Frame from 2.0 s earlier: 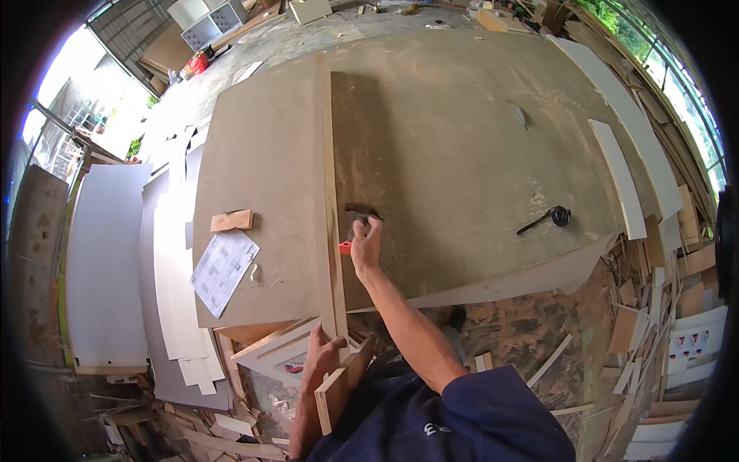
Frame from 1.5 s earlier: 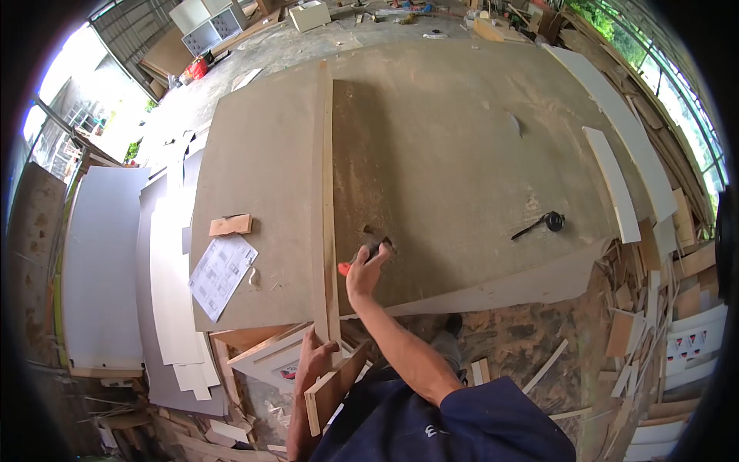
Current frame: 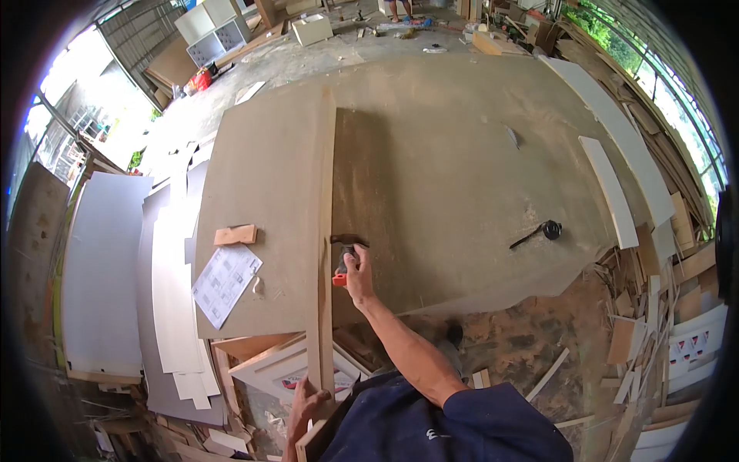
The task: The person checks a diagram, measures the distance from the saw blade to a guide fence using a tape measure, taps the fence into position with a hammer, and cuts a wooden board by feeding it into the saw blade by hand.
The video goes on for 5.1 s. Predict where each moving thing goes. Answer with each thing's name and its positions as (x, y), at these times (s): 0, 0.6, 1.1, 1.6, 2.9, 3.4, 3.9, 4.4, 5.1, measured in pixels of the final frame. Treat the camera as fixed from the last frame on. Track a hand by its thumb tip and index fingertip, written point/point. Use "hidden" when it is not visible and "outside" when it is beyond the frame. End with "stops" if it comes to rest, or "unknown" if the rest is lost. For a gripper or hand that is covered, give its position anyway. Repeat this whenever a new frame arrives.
claw hammer with red and black handle: (346, 256) (361, 210) (358, 201) (367, 205) (486, 256) (529, 257) (499, 246) (556, 238) (556, 238)
black and yellow tape measure: (551, 230) (551, 230) (551, 230) (551, 230) (551, 230) (551, 230) (551, 230) (550, 231) (594, 221)
long wooden guide fence with crosspiece: (322, 254) (343, 264) (333, 262) (328, 257) (402, 193) (445, 196) (436, 179) (431, 167) (485, 163)
left hand: (333, 398)/(324, 378) (331, 446)/(326, 431) (331, 439)/(325, 425) (329, 417)/(325, 403) (433, 313)/(418, 284) (489, 285)/(465, 264) (473, 267)/(452, 247) (476, 264)/(438, 240) (518, 251)/(495, 228)
right hand: (347, 255)/(356, 243) (366, 208)/(378, 200) (361, 202)/(363, 195) (355, 201)/(362, 200) (494, 257)/(487, 244) (536, 262)/(534, 244) (509, 250)/(505, 241) (544, 238)/(553, 220) (588, 220)/(597, 216)

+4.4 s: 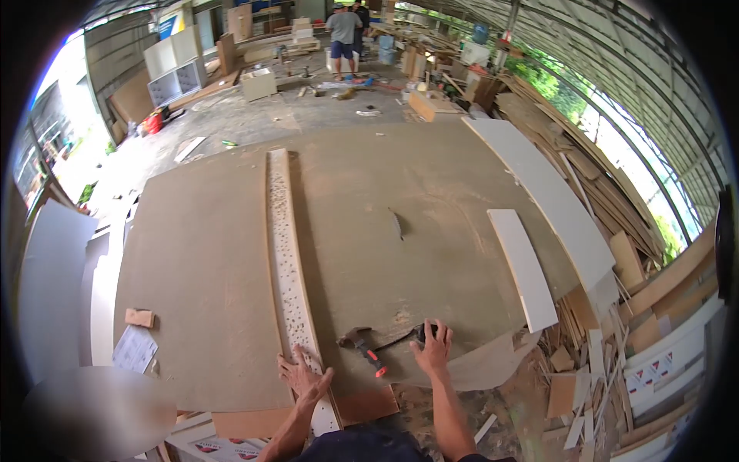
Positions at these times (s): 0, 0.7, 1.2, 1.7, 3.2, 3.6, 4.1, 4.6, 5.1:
black and yellow tape measure: (425, 334) (488, 315) (490, 310) (464, 307) (432, 233) (427, 230) stops
long wooden guide fence with crosspiece: (289, 275) (352, 264) (376, 258) (382, 251) (378, 240) stops
left hand: (333, 371)/(295, 347) (388, 354)/(360, 332) (413, 340)/(389, 323) (423, 336)/(399, 320) (409, 295)/(382, 274) stops
right hand: (417, 341)/(429, 322) (478, 315)/(494, 307) (502, 299)/(491, 306) (461, 306)/(458, 298) (434, 234)/(430, 226) (429, 235)/(424, 225) stops

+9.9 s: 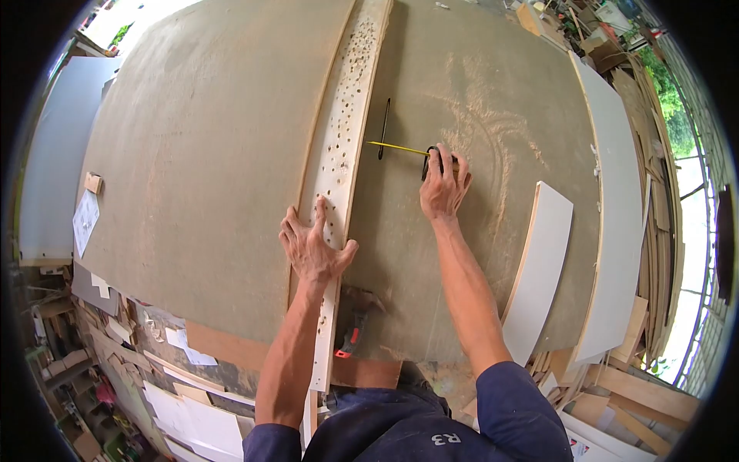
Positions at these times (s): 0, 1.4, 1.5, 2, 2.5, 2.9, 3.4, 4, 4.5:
claw hammer with red and black handle: (357, 323) (357, 323) (357, 323) (357, 323) (357, 323) (357, 323) (376, 313) (331, 352) (314, 334)
black and yellow tape measure: (432, 162) (431, 160) (431, 159) (429, 163) (249, 213) (262, 233) stops
long wooden guide fence with crosspiece: (336, 154) (337, 157) (336, 157) (335, 162) (339, 151) (335, 165) (325, 186) (327, 178) (326, 176)
left hand: (346, 244)/(320, 199) (345, 246)/(320, 200) (345, 246)/(320, 200) (347, 245)/(320, 200) (351, 242)/(324, 203) (349, 243)/(316, 201) (347, 237)/(320, 191) (350, 241)/(319, 186) (351, 241)/(315, 184)
right hand: (433, 166)/(433, 152) (432, 166)/(431, 152) (432, 165)/(431, 152) (430, 166)/(432, 149) (259, 246)/(252, 228) (357, 326)/(378, 313) (362, 326)/(375, 325) (309, 363)/(320, 356) (314, 354)/(322, 347)

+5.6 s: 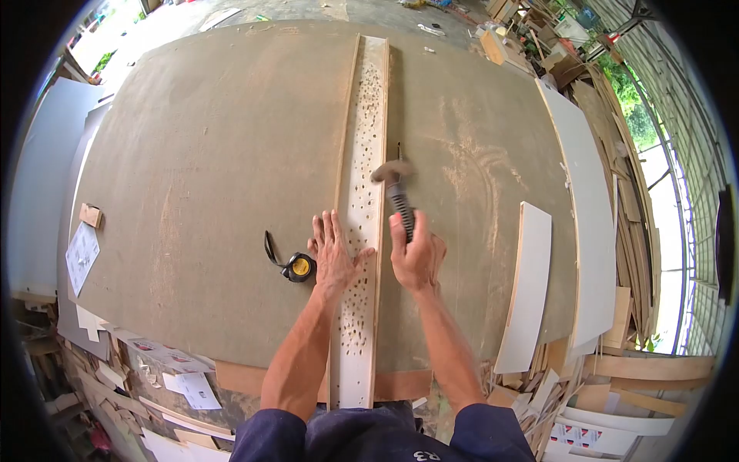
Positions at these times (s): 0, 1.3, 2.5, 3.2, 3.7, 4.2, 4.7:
claw hammer with red and black handle: (400, 201) (389, 77) (246, 225) (247, 236) stops
long wooden guide fence with crosspiece: hidden (361, 176) (365, 175) (365, 216) stops
short narrow white board: (529, 286) (529, 286) (529, 286) (513, 284) (498, 290) (481, 284) (483, 304)
right hand: (389, 222)/(403, 220) (387, 80)/(403, 83) (274, 248)/(277, 223) (516, 366)/(521, 366) (518, 385)/(522, 380) (572, 341)/(566, 339) (573, 320)/(566, 319)

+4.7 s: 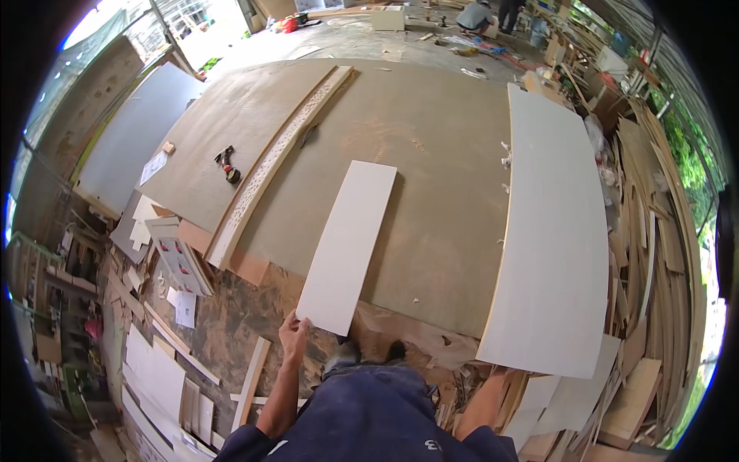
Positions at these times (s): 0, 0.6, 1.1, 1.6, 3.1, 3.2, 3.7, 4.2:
short narrow white board: (349, 245) (349, 248) (314, 253) (253, 286) (273, 239) (275, 232) (276, 226) (281, 214)
left hand: (307, 320)/(302, 309) (310, 316)/(309, 313) (256, 314)/(263, 309) (197, 345)/(204, 338) (231, 307)/(228, 304) (231, 295)/(231, 290) (236, 290)/(237, 296) (239, 272)/(240, 281)
right hand: (524, 348)/(518, 347) (500, 344)/(491, 344) (363, 307)/(360, 312) (273, 276)/(276, 285) (284, 225)/(296, 221) (289, 217)/(299, 216) (278, 227)/(293, 218) (285, 215)/(299, 211)

